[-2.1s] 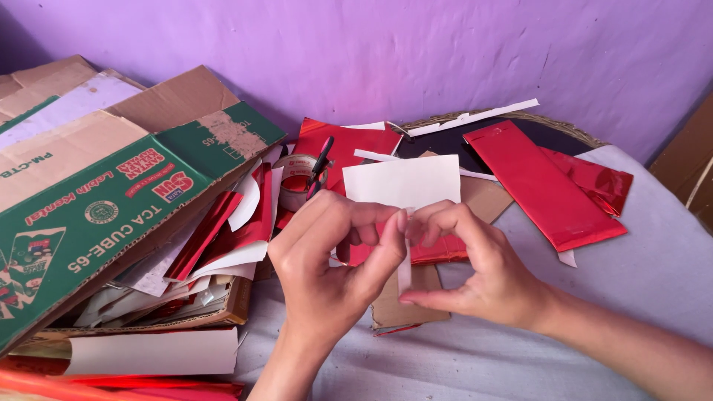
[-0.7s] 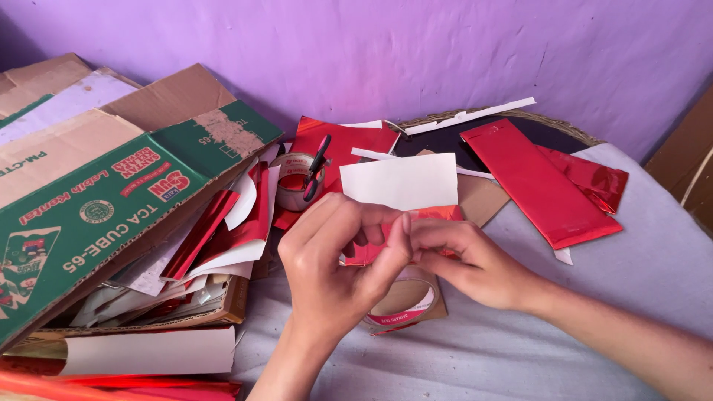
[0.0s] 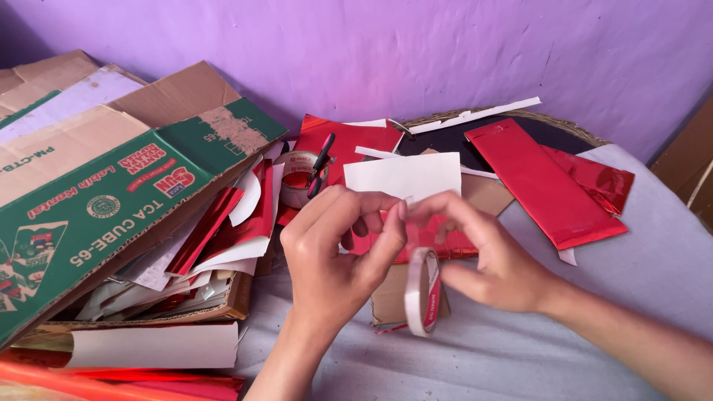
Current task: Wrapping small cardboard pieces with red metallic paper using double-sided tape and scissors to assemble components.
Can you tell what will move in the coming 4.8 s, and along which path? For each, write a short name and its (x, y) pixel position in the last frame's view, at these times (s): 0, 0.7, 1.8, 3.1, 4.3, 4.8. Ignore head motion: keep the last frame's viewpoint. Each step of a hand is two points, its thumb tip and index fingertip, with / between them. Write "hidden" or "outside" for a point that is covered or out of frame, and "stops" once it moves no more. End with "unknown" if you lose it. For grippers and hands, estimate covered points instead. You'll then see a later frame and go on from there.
double-sided tape roll: (422, 292) (415, 286) (444, 263) (454, 278) stops
black and pink scissors: (320, 166) (320, 166) (331, 115) (365, 236) (391, 235) (378, 241)
left hand: (396, 214)/(396, 208) (398, 216)/(391, 207) (293, 171)/(305, 139) (340, 248)/(349, 223) (358, 247)/(384, 210) (343, 268)/(363, 214)
right hand: (448, 269)/(413, 223) (422, 273)/(416, 229) (457, 208)/(439, 183) (441, 251)/(432, 216) (439, 240)/(425, 220) (443, 239)/(429, 192)

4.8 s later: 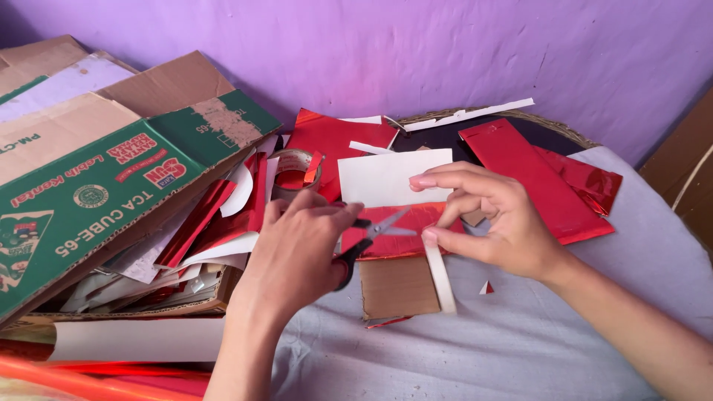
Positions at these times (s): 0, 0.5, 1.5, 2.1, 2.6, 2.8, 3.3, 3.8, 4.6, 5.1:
double-sided tape roll: (440, 275) (430, 254) (453, 278) (512, 328) stops
black and pink scissors: (365, 236) (380, 243) (378, 276) (307, 246) stops
left hand: (330, 263)/(352, 210) (352, 268)/(371, 209) (363, 311)/(387, 271) (272, 225)/(276, 230) (394, 211)/(387, 204) (403, 213)/(397, 213) (407, 223)/(407, 209) (398, 224)/(401, 218) (423, 226)/(407, 219) (411, 225)/(405, 224)
right hand: (431, 236)/(418, 189) (431, 225)/(424, 196) (456, 212)/(460, 150) (453, 199)/(427, 146) (441, 212)/(424, 152) (436, 218)/(423, 155) (419, 229)/(425, 162) (435, 209)/(433, 160) (432, 206)/(434, 159) (425, 214)/(428, 168)

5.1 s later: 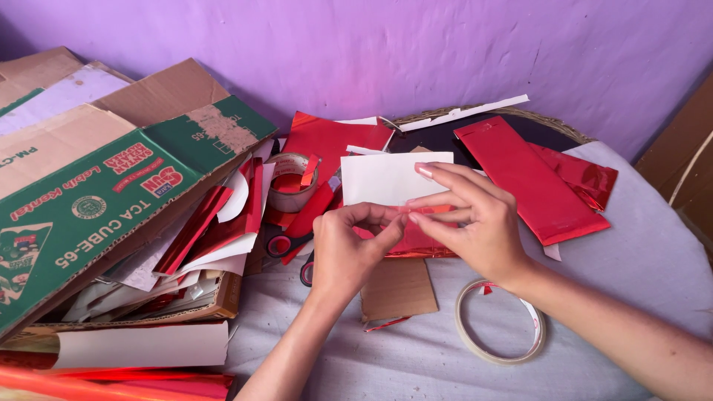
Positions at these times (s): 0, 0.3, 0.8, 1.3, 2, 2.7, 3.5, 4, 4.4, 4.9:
small cardboard piece wrapped in red foil paper: (399, 203) (399, 203) (399, 203) (399, 203) (399, 203) (399, 203) (404, 209) (409, 220) (406, 230) (399, 233)
left hand: (404, 224)/(398, 222) (403, 227)/(398, 228) (404, 236)/(394, 238) (392, 227)/(386, 223) (410, 236)/(403, 208) (383, 203)/(383, 199) (389, 230)/(389, 225) (394, 233)/(393, 229) (384, 239)/(388, 231) (368, 220)/(371, 214)
right hand: (417, 212)/(418, 168) (416, 212)/(413, 171) (418, 211)/(402, 182) (416, 226)/(404, 176) (413, 219)/(410, 174) (419, 203)/(422, 155) (440, 182)/(464, 102) (448, 195)/(458, 118) (430, 249)/(418, 161) (434, 259)/(403, 171)

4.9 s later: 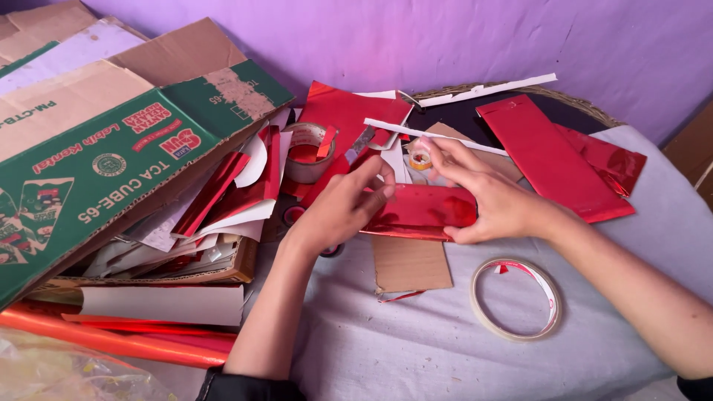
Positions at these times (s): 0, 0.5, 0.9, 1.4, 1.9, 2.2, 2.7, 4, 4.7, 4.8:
small cardboard piece wrapped in red foil paper: (414, 211) (413, 216) (402, 219) (414, 218) (414, 216) (417, 216) (414, 218) (397, 219) (397, 218) (402, 221)
left hand: (386, 194)/(389, 188) (387, 228)/(389, 225) (388, 200)/(390, 193) (397, 234)/(398, 233) (402, 238)/(400, 240) (406, 243)/(399, 240) (393, 240)/(394, 221) (394, 170)/(386, 165) (395, 163)/(393, 156) (377, 154)/(376, 149)
right hand: (448, 237)/(423, 147) (430, 228)/(416, 148) (427, 253)/(409, 158) (428, 253)/(405, 164) (430, 252)/(406, 163) (427, 238)/(409, 161) (427, 238)/(409, 163) (429, 241)/(402, 168) (430, 241)/(405, 178) (431, 227)/(402, 190)

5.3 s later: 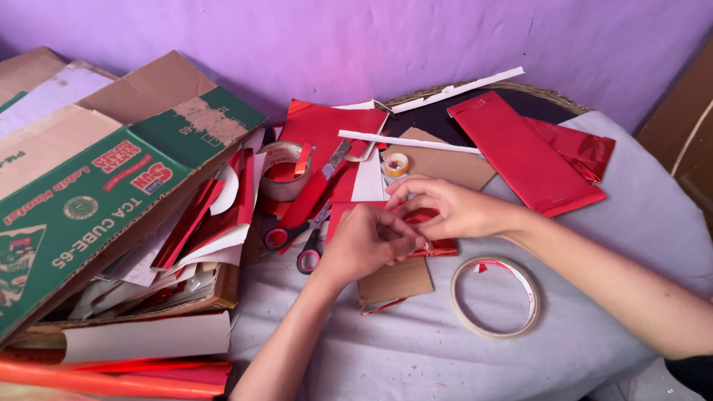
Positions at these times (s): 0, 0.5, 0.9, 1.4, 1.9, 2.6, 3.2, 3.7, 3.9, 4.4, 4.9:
small cardboard piece wrapped in red foil paper: (403, 226) (399, 223) (397, 224) (401, 228) (381, 222) (379, 177) (389, 188) (386, 187) (387, 186) (404, 184) (415, 201)
left hand: (412, 249)/(416, 242) (407, 254)/(412, 252) (408, 255)/(408, 249) (394, 258)/(391, 240) (348, 206)/(342, 206) (331, 170)/(332, 156) (336, 171)/(330, 138) (342, 172)/(336, 154) (342, 173)/(338, 156) (341, 184)/(347, 160) (356, 200)/(370, 185)
right hand: (420, 237)/(394, 208) (436, 234)/(428, 231) (436, 251)/(437, 238) (443, 252)/(432, 256) (436, 243)/(422, 228) (423, 168)/(421, 158) (417, 182)/(412, 171) (414, 182)/(411, 176) (415, 179)/(411, 173) (429, 166)/(424, 151) (438, 175)/(429, 165)

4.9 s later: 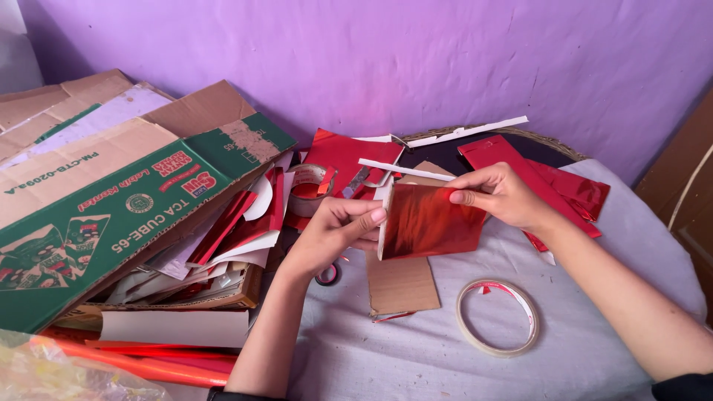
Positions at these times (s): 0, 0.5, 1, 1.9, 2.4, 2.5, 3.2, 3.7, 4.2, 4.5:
small cardboard piece wrapped in red foil paper: (430, 221) (429, 218) (408, 167) (405, 180) (410, 187) (410, 190) (411, 216) (356, 162) (321, 163) (325, 160)
left hand: (377, 214)/(390, 203) (375, 215)/(383, 205) (346, 184)/(351, 175) (347, 182)/(352, 177) (369, 192)/(358, 176) (364, 192)/(357, 181) (359, 189)/(368, 189) (327, 191)/(301, 171) (321, 180)/(321, 172) (326, 176)/(329, 168)
right hand: (452, 200)/(445, 190) (450, 201)/(442, 191) (462, 165)/(457, 155) (464, 172)/(469, 164) (463, 161)/(470, 173) (461, 164)/(459, 170) (455, 176)/(446, 187) (428, 238)/(400, 206) (423, 244)/(407, 244) (415, 245)/(406, 243)

